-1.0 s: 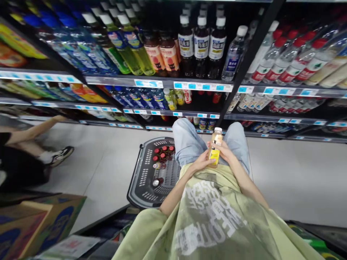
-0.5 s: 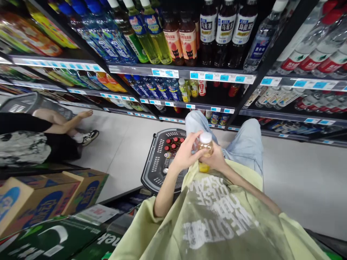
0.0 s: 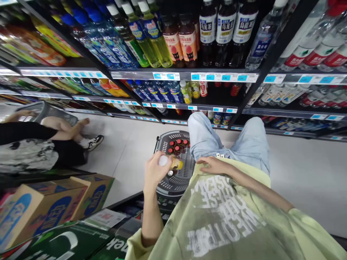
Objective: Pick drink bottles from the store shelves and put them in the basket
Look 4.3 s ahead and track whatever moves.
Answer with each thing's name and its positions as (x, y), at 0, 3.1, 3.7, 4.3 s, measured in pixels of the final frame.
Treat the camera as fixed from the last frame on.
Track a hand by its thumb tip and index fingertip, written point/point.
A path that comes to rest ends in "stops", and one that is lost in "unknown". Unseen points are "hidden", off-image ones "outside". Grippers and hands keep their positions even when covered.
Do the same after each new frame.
right hand: (200, 170)/(196, 165) (193, 161)/(195, 161) (195, 162)/(196, 162) (199, 162)/(196, 160)

